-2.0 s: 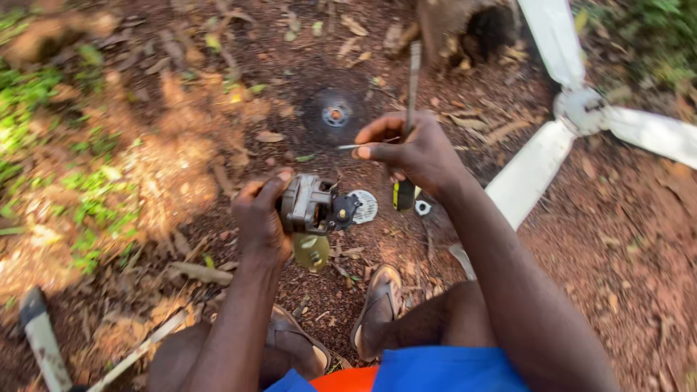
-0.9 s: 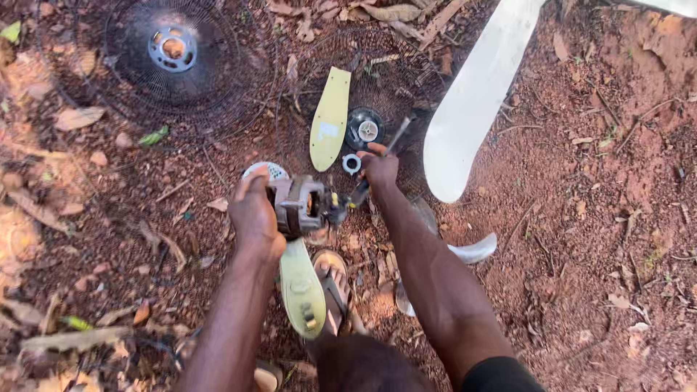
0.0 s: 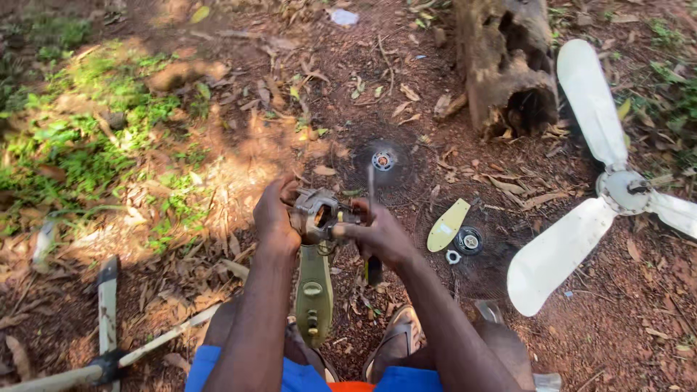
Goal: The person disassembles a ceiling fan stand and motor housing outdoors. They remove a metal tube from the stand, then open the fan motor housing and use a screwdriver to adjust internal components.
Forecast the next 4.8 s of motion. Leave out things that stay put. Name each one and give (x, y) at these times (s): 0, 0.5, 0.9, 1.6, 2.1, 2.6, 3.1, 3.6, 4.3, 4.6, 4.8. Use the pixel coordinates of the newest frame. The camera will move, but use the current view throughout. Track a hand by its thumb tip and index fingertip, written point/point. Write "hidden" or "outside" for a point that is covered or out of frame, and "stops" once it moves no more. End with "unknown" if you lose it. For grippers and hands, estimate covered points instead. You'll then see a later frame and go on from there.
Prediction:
fan motor with olive-green control column: (315, 234) (325, 243) (324, 250) (272, 237) (272, 252) (280, 245) (278, 244) (286, 246) (313, 250) stops
black and yellow screwdriver: (372, 240) (375, 251) (377, 262) (347, 285) (337, 247) (324, 245) (326, 243) (319, 253) (343, 234) (316, 217) (296, 212)
left hand: (280, 175)/(289, 171) (283, 213)/(267, 192) (292, 218)/(295, 196) (197, 221)/(217, 202) (214, 203)/(235, 197) (225, 194)/(245, 191) (227, 194)/(247, 191) (246, 193)/(259, 193) (281, 190)/(292, 200) (273, 189)/(289, 195) (275, 189)/(290, 195)
right hand: (336, 228)/(350, 203) (322, 257)/(341, 221) (352, 238)/(347, 226) (332, 292)/(339, 246) (346, 277)/(348, 238) (333, 261)/(343, 243) (331, 256)/(342, 239) (325, 272)/(330, 252) (351, 251)/(353, 233) (317, 223)/(325, 219) (295, 219)/(323, 217)

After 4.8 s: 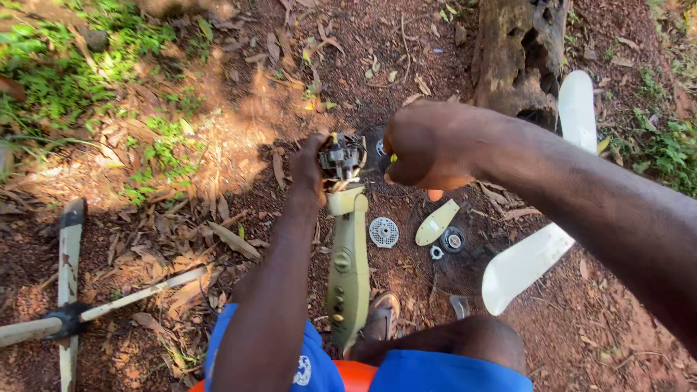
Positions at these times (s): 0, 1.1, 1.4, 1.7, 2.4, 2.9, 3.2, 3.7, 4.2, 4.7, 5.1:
fan motor with olive-green control column: (345, 200) (349, 199) (343, 199) (344, 205) (350, 207) (347, 203) (344, 206) (352, 203) (362, 209) stops
black and yellow screwdriver: (386, 162) (395, 159) (393, 164) (392, 163) (385, 121) (408, 136) (416, 126) (431, 135) (447, 140) (440, 149) (436, 142)
left hand: (324, 133)/(333, 144) (320, 135)/(331, 149) (317, 135)/(329, 147) (323, 140)/(334, 153) (326, 132)/(345, 141) (323, 132)/(337, 143) (326, 136)/(341, 149) (332, 133)/(347, 146) (348, 132)/(361, 146) stops
right hand: (388, 169)/(408, 175) (416, 162)/(404, 155) (405, 174)/(399, 173) (407, 163)/(428, 171) (370, 104)/(400, 75) (416, 123)/(432, 118) (412, 140)/(437, 99) (451, 123)/(457, 91) (470, 140)/(480, 99) (452, 134)/(464, 103) (456, 142)/(457, 104)

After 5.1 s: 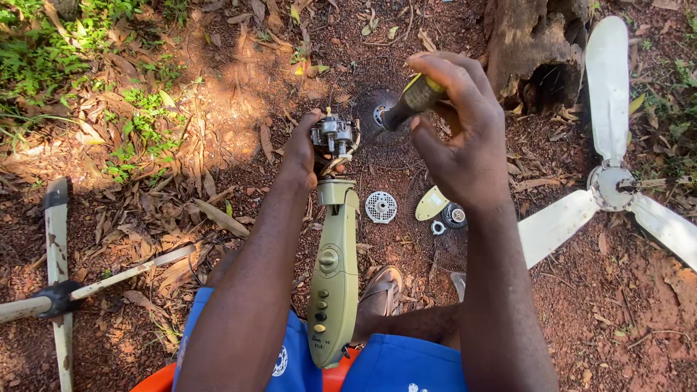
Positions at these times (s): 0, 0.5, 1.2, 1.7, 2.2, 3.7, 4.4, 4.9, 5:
fan motor with olive-green control column: (335, 193) (335, 191) (336, 189) (334, 190) (335, 188) (337, 187) (332, 184) (327, 177) (326, 172)
black and yellow screwdriver: (395, 117) (395, 113) (391, 110) (387, 116) (385, 111) (394, 113) (398, 113) (419, 112) (419, 112)
left hand: (317, 110)/(334, 123) (317, 111)/(332, 125) (314, 109)/(329, 122) (314, 107)/(329, 121) (314, 106)/(328, 120) (312, 106)/(328, 120) (304, 100)/(325, 112) (292, 103)/(322, 115) (287, 97)/(326, 115)
right hand: (421, 115)/(417, 66) (434, 86)/(429, 42) (426, 84)/(434, 51) (423, 98)/(429, 75) (422, 98)/(428, 64) (437, 95)/(445, 74) (446, 94)/(455, 63) (452, 100)/(477, 62) (456, 102)/(487, 65)

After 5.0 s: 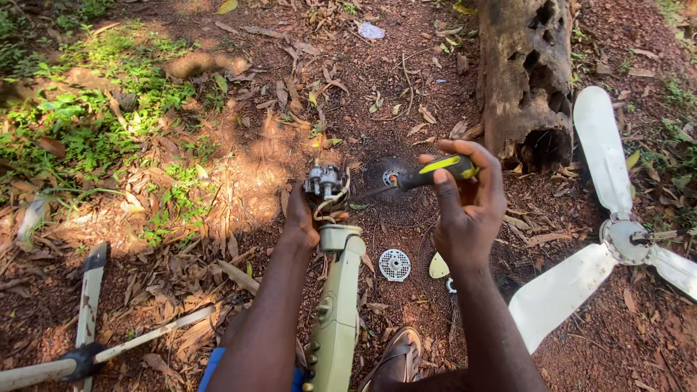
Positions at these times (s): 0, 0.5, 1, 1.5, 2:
black and yellow screwdriver: (409, 181) (404, 188) (398, 195) (402, 194) (403, 194)
right hand: (438, 172)/(458, 144) (424, 184)/(442, 151) (412, 200)/(426, 165) (417, 194)/(436, 163) (419, 194)/(436, 161)

